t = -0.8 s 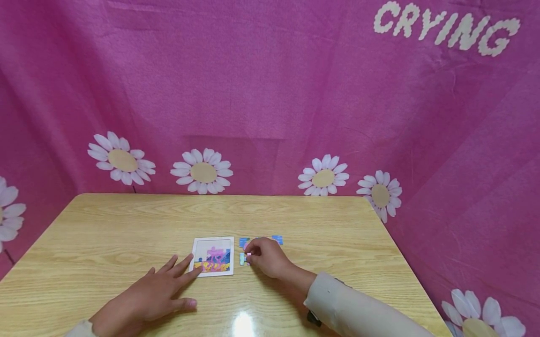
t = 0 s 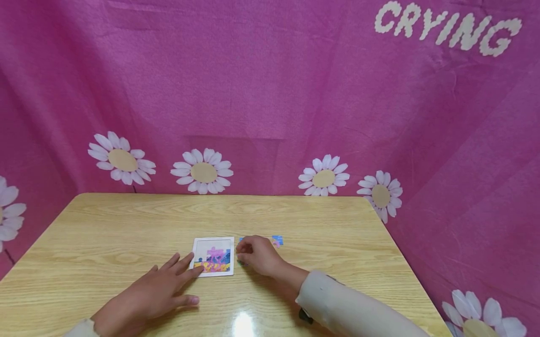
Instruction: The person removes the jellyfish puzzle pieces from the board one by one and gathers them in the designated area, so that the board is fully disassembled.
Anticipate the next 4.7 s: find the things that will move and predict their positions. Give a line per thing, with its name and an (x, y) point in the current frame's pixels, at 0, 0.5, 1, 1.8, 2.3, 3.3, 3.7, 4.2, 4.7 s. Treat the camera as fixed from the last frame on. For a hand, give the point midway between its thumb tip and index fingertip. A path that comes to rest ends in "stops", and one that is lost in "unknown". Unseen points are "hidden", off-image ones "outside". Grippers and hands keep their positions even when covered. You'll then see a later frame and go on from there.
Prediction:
pink and purple jellyfish body puzzle piece: (213, 256) (213, 256) (213, 256) (213, 255) (212, 255) (217, 255) (224, 255) (247, 251) (263, 252)
right hand: (242, 251) (229, 250) (222, 251) (222, 252) (221, 250) (227, 247) (237, 247) (254, 246) (270, 248)

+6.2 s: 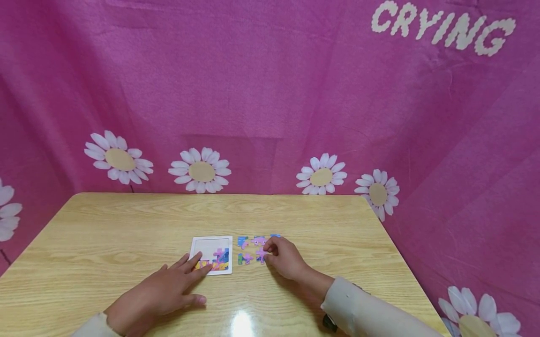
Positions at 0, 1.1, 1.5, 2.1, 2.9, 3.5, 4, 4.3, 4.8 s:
blue and pink puzzle piece: (224, 255) (224, 255) (224, 255) (223, 254) (223, 253) (225, 249) (238, 249) (247, 250) (265, 252)
right hand: (268, 250) (247, 248) (233, 249) (232, 251) (230, 247) (234, 243) (245, 243) (254, 244) (270, 245)

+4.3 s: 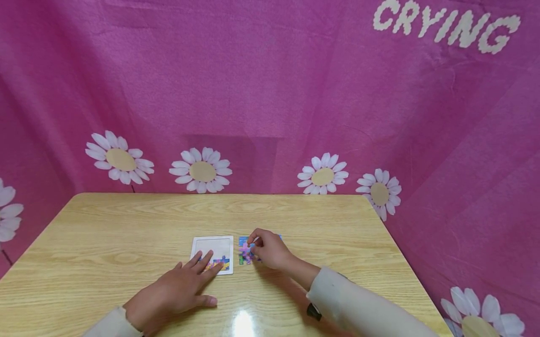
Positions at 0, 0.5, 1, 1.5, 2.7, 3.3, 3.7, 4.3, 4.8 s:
blue and pink puzzle piece: (248, 250) (266, 252) (278, 253) stops
right hand: (255, 244) (271, 245) (284, 247) (284, 249) (284, 249) (284, 248) (283, 247) (271, 244) (251, 246)

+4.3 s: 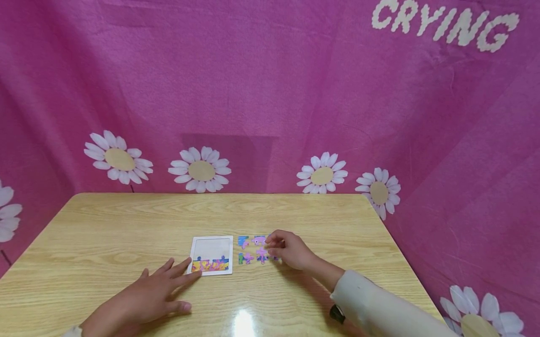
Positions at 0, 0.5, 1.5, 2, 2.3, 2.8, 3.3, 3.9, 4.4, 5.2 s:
yellow corner puzzle piece with blue tab: (197, 265) (197, 265) (197, 265) (197, 265) (197, 265) (196, 264) (196, 264) (199, 261) (209, 260) (238, 268)
right hand: (271, 244) (250, 245) (211, 256) (207, 260) (207, 260) (208, 259) (206, 256) (209, 252) (217, 250) (245, 257)

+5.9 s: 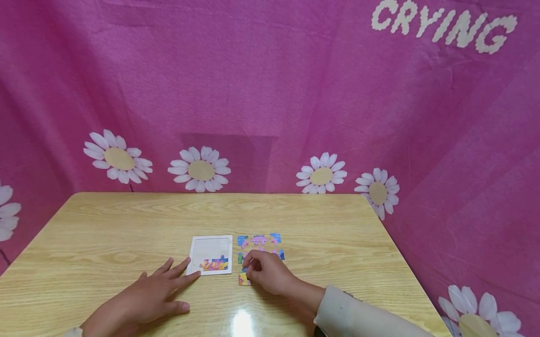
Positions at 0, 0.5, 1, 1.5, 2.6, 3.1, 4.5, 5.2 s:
pink and yellow edge puzzle piece: (209, 265) (209, 265) (209, 265) (209, 265) (209, 265) (209, 264) (216, 262) (234, 265)
right hand: (251, 267) (250, 268) (242, 264) (228, 260) (220, 260) (221, 259) (229, 253) (244, 257)

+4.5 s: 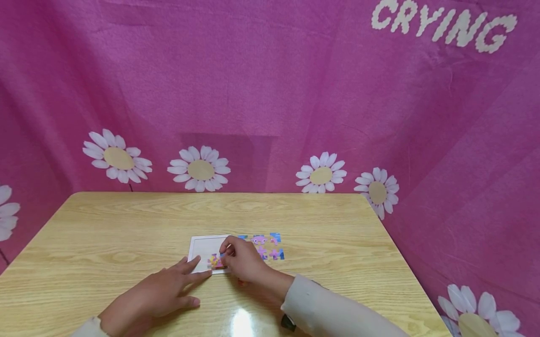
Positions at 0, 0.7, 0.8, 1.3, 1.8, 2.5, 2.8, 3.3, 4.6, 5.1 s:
pink and yellow edge puzzle piece: (216, 261) (234, 265) (237, 266) (252, 268) (262, 273) (263, 274) (262, 274) (261, 275) hidden hidden
right hand: (229, 252) (244, 257) (247, 257) (263, 261) (271, 266) (271, 267) (271, 266) (266, 262) (228, 256) (227, 256)

